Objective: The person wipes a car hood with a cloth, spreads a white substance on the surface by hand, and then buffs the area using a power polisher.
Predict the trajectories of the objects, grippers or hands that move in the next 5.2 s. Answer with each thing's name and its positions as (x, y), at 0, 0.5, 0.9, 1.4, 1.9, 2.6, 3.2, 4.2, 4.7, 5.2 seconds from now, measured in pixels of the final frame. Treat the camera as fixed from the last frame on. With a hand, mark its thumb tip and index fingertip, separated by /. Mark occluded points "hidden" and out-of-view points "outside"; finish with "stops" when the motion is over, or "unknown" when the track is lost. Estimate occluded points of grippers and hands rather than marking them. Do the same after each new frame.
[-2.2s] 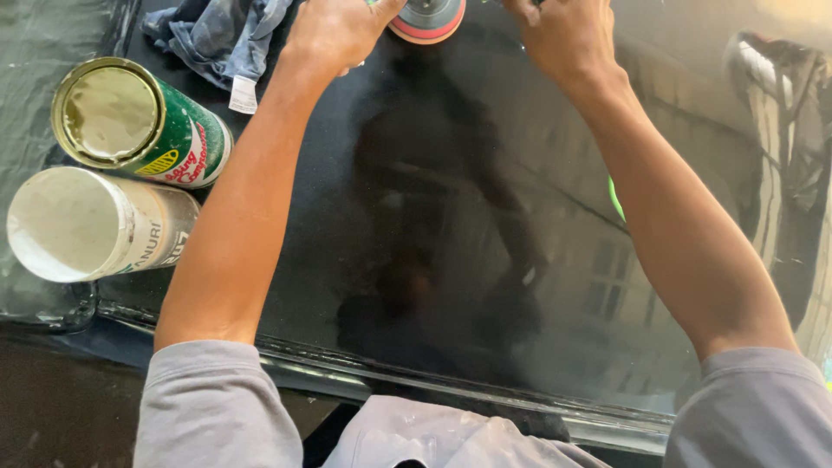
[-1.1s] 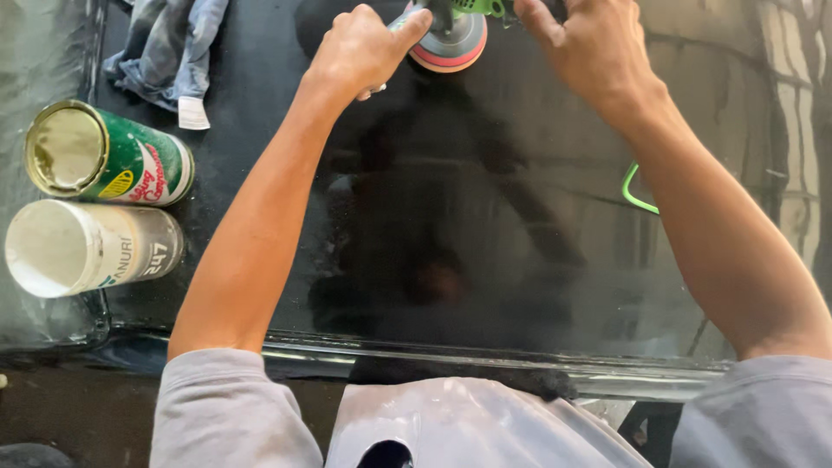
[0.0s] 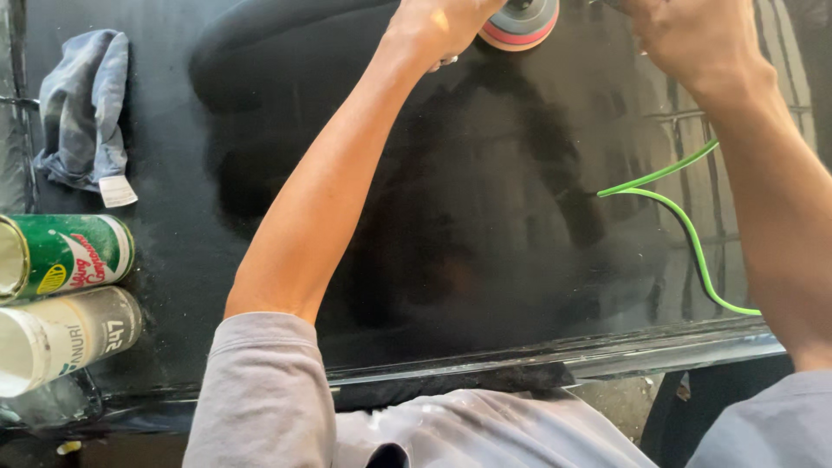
green corded power polisher: (520, 13) (610, 20) outside outside outside (285, 4) (153, 50) (301, 64) (499, 20) outside
left hand: outside/(463, 38) outside/(567, 16) (649, 1)/outside (575, 20)/(516, 32) (450, 41)/(405, 76) (263, 69)/(244, 134) (155, 115)/(165, 184) (276, 133)/(249, 170) (446, 81)/(392, 109) (607, 47)/(538, 63)
right hand: outside/(637, 19) outside/(733, 30) (766, 19)/outside (685, 27)/outside (552, 32)/outside (332, 42)/outside (191, 79)/(215, 23) (353, 115)/(379, 64) (556, 76)/(579, 37) (731, 56)/(751, 28)

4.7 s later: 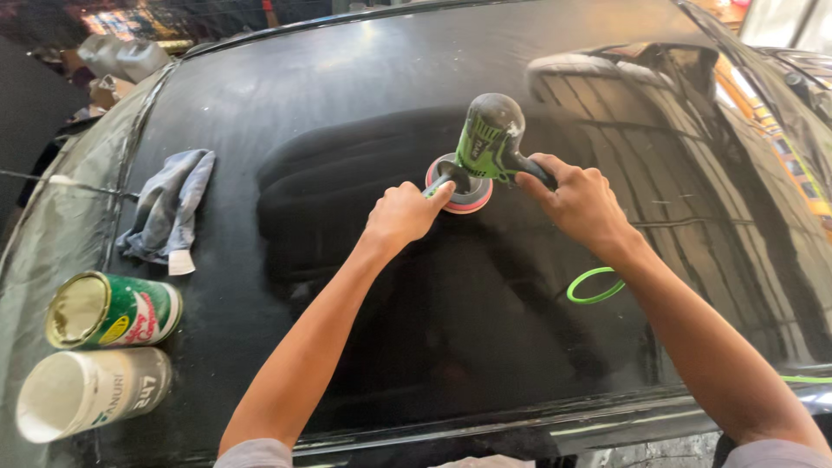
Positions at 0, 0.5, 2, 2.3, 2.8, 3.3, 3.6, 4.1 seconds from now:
green corded power polisher: (484, 152) (593, 141) (432, 185) (371, 195) (272, 224) (225, 269) (287, 252) (439, 211)
left hand: (453, 186)/(416, 208) (556, 167)/(515, 180) (403, 227)/(368, 250) (348, 239)/(322, 268) (258, 270)/(249, 318) (215, 319)/(208, 378) (269, 303)/(255, 348) (411, 257)/(374, 284)
right hand: (520, 179)/(533, 160) (630, 168)/(643, 155) (468, 216)/(483, 194) (406, 222)/(424, 197) (302, 245)/(319, 216) (262, 285)/(279, 258) (327, 273)/(341, 244) (483, 241)/(492, 218)

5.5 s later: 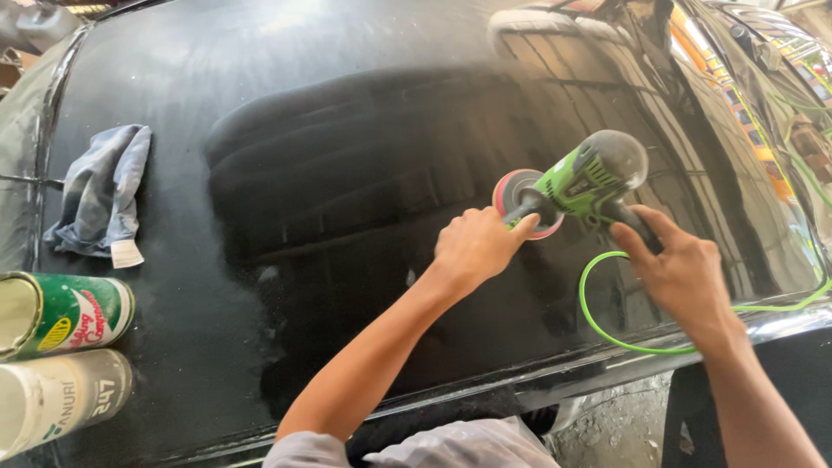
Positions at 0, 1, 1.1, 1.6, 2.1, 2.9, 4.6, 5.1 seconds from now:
green corded power polisher: (580, 186) (314, 245) (289, 254) (177, 309) (291, 319) (635, 253) (293, 447) (537, 367)
left hand: (536, 220)/(492, 238) (290, 299)/(274, 338) (269, 305)/(258, 346) (179, 370)/(186, 411) (270, 379)/(253, 423) (582, 283)/(527, 289) unknown
right hand: (616, 230)/(630, 210) (364, 292)/(363, 241) (340, 296)/(338, 245) (229, 348)/(228, 297) (348, 364)/(348, 311) (663, 317)/(681, 289) outside/(371, 431) (584, 439)/(609, 398)

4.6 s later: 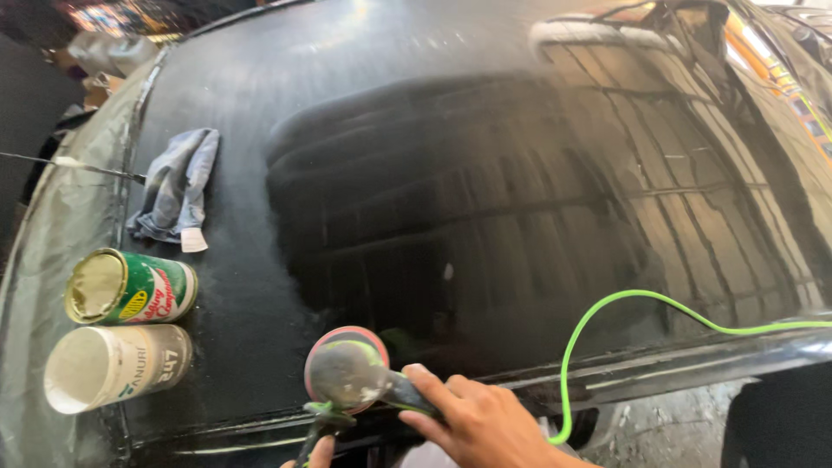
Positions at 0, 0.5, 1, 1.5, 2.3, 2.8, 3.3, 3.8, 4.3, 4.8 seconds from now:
green corded power polisher: (348, 374) (566, 331) (678, 312) (505, 341) (549, 309) (681, 239) (622, 110) (602, 31) (538, 20) (582, 29)
right hand: (412, 421)/(417, 368) (613, 400)/(636, 361) (710, 390)/(738, 364) (560, 401)/(577, 356) (604, 366)/(618, 327) (720, 290)/(744, 270) (660, 135)/(677, 125) (622, 59)/(643, 56) (566, 48)/(582, 35) (609, 58)/(623, 36)

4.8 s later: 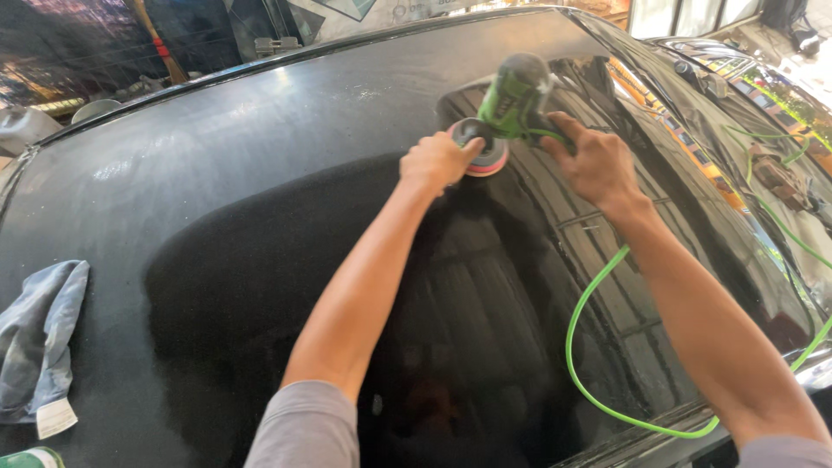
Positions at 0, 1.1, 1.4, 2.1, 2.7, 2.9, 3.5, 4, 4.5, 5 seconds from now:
green corded power polisher: (507, 108) (428, 112) (408, 114) (353, 131) (284, 151) (254, 163) (189, 183) (133, 208) (34, 271) (64, 284)
left hand: (485, 140)/(450, 157) (409, 146)/(382, 174) (391, 150)/(366, 186) (338, 169)/(317, 203) (271, 194)/(261, 234) (244, 206)/(237, 247) (184, 229)/(181, 282) (130, 253)/(134, 308) (48, 312)/(57, 377) (84, 324)/(87, 391)
right hand: (543, 141)/(552, 113) (465, 144)/(474, 113) (447, 144)/(455, 115) (396, 159)/(402, 127) (331, 175)/(336, 142) (303, 184)/(308, 151) (240, 202)/(244, 164) (189, 220)/(189, 183) (83, 281)/(82, 240) (108, 295)/(112, 251)

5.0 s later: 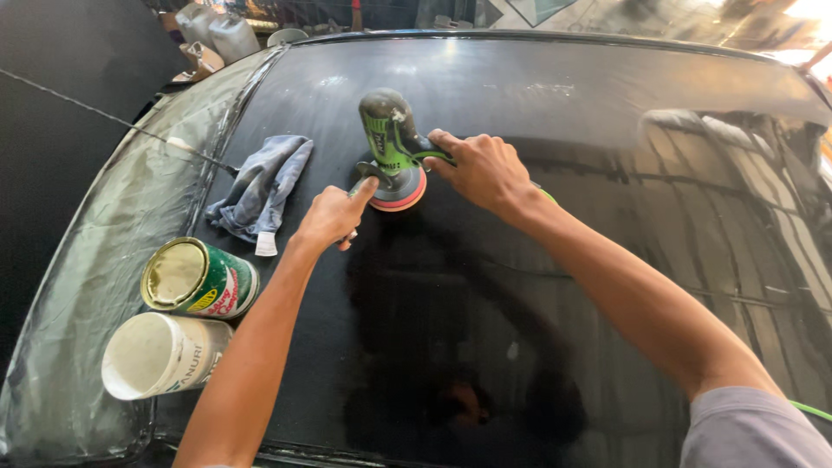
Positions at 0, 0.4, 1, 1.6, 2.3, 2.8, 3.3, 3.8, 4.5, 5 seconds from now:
green corded power polisher: (390, 144) (498, 143) (672, 164) (695, 183) (482, 162) (388, 173) (375, 226) (347, 272) (355, 146) (337, 227)
left hand: (376, 178)/(349, 226) (473, 172)/(437, 209) (638, 186)/(588, 203) (656, 202)/(610, 207) (458, 194)/(419, 231) (373, 208)/(343, 254) (365, 271)/(345, 328) (340, 326)/(320, 378) (340, 181)/(322, 225) (328, 274)/(311, 325)
right hand: (426, 161)/(431, 134) (534, 167)/(544, 140) (700, 201)/(720, 181) (717, 226)/(738, 206) (514, 191)/(525, 166) (422, 195)/(431, 166) (419, 251)/(424, 219) (398, 295)/(404, 258) (387, 162)/(399, 137) (381, 243)/(387, 215)

